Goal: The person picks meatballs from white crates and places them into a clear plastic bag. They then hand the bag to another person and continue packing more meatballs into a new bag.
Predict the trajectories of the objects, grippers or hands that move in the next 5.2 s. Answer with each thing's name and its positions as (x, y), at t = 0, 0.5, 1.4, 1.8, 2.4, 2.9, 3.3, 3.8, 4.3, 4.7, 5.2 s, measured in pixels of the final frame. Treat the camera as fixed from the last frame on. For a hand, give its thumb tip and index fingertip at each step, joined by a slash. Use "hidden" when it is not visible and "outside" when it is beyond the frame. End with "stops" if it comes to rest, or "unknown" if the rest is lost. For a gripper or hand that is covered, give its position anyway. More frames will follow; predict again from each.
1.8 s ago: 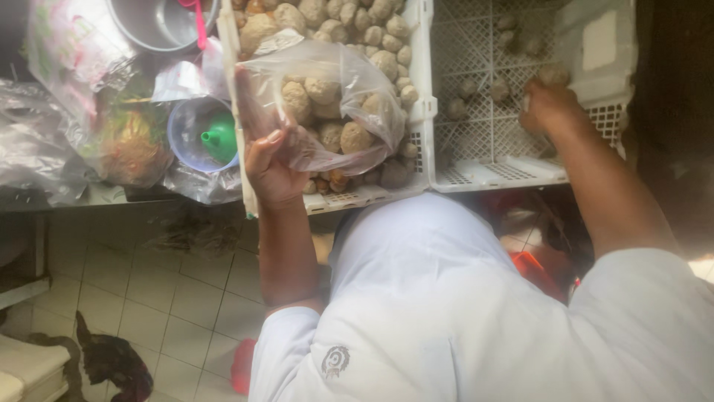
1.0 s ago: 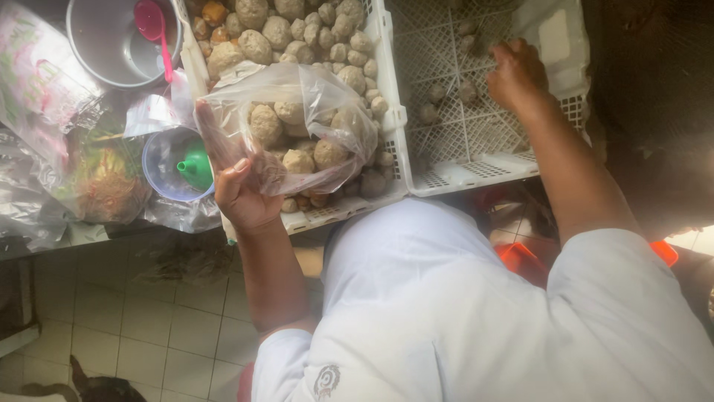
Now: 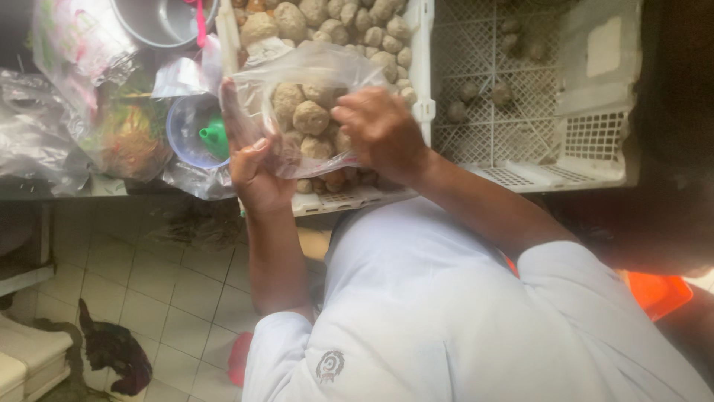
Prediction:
clear plastic bag of meatballs: (307, 112) (345, 65) (573, 109) (516, 132) (546, 129) (529, 124) (486, 128) (476, 135) stops
gray metal pot: (165, 11) hidden hidden hidden hidden hidden hidden outside (150, 1) outside (361, 25)
pink plastic ladle: (200, 19) hidden hidden hidden hidden hidden hidden outside outside outside (414, 46)
right hand: (343, 123)/(339, 100) (414, 14)/(402, 18) (641, 124)/(637, 113) (587, 149)/(593, 137) (642, 140)/(648, 138) (617, 133)/(630, 139) (298, 60)/(302, 40) (188, 34)/(175, 8) outside outside (454, 48)/(466, 28)

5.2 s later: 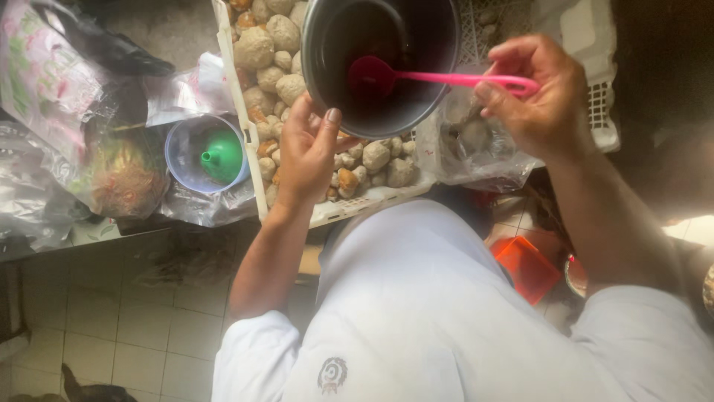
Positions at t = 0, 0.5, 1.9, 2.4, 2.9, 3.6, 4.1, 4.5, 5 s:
clear plastic bag of meatballs: (477, 136) (505, 127) (513, 129) (498, 128) (520, 131) (493, 138) (494, 141) (487, 126) (481, 131)
gray metal pot: (380, 58) (382, 73) (408, 74) stops
pink plastic ladle: (430, 77) (417, 62) (407, 106) stops
large beige meatball: (376, 154) (376, 154) (376, 154) (376, 154) (376, 154) (376, 154) (376, 154) (415, 148) (478, 139)
left hand: (331, 109)/(334, 88) (348, 93)/(348, 82) (449, 170)/(438, 170) (476, 164)/(461, 158) (482, 187)/(486, 180) (467, 187)/(463, 182) (470, 196)/(476, 176) (473, 193)/(479, 181) (471, 188)/(476, 183)
right hand: (476, 79)/(488, 61) (490, 174)/(487, 145) (553, 128)/(566, 118) (529, 148)/(534, 134) (623, 147)/(616, 134) (552, 132)/(559, 115) (534, 117)/(544, 101) (389, 154)/(384, 151) (382, 164)/(369, 150)

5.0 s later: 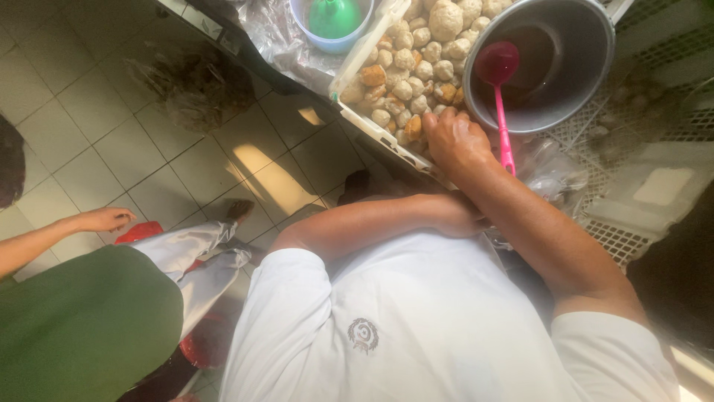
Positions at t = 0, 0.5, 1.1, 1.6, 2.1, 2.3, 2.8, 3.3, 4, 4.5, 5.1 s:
clear plastic bag of meatballs: (543, 176) (562, 204) (564, 191) (548, 188) (523, 190) (522, 188) (544, 195) (596, 215) (613, 217) (583, 212) (543, 200)
gray metal pot: (539, 64) (539, 64) (539, 64) (539, 64) (538, 80) (531, 80) (538, 83) stops
pink plastic ladle: (500, 100) (500, 100) (500, 100) (511, 108) (558, 112) (552, 126) (578, 140) (623, 261) (608, 245) (642, 253) (545, 132)
large beige meatball: (556, 184) (633, 221) hidden hidden hidden hidden hidden hidden hidden hidden hidden
left hand: (498, 216)/(501, 216) (510, 230)/(543, 221) (487, 190)/(489, 180) (484, 147)/(482, 144) (491, 126)/(486, 152) (491, 126)/(484, 154) (508, 188)/(503, 180) (553, 194)/(576, 172) (564, 208)/(594, 186) (528, 212)/(554, 192) (499, 206)/(524, 189)
right hand: (438, 142)/(437, 122) (629, 231)/(605, 195) (625, 222)/(627, 211) (516, 166)/(536, 141) (581, 145)/(582, 134) (577, 164)/(576, 155) (636, 175)/(627, 168) (673, 307)/(664, 298) (597, 282)/(612, 273) (658, 313)/(656, 300) (590, 156)/(584, 148)

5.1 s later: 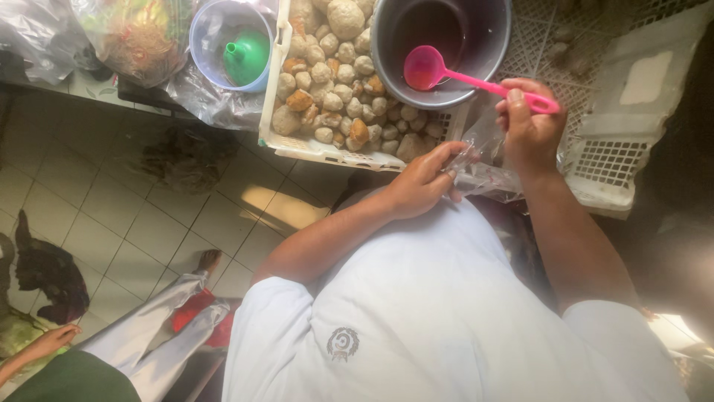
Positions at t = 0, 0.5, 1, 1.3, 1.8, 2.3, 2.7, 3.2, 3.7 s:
clear plastic bag of meatballs: (491, 151) (520, 140) (552, 144) (559, 141) (552, 137) (509, 145) (505, 128) (457, 125) (479, 100)
gray metal pot: (442, 42) (442, 42) (442, 42) (442, 42) (442, 42) (442, 42) (432, 7) outside outside
pink plastic ladle: (471, 82) (589, 155) (547, 164) (586, 179) (570, 191) (449, 40) (449, 25) outside outside
left hand: (450, 174)/(468, 148) (460, 161)/(460, 103) (487, 184)/(512, 117) (493, 177)/(512, 108) (487, 168)/(498, 100) (477, 181)/(477, 137) (477, 177)/(467, 132) (443, 150)/(455, 125) (483, 87)/(499, 49)
right hand: (516, 89)/(507, 84) (658, 185)/(643, 182) (569, 199)/(570, 184) (585, 217)/(595, 203) (601, 232)/(599, 222) (480, 54)/(496, 18) (482, 29)/(477, 23) outside (545, 124)/(555, 106)

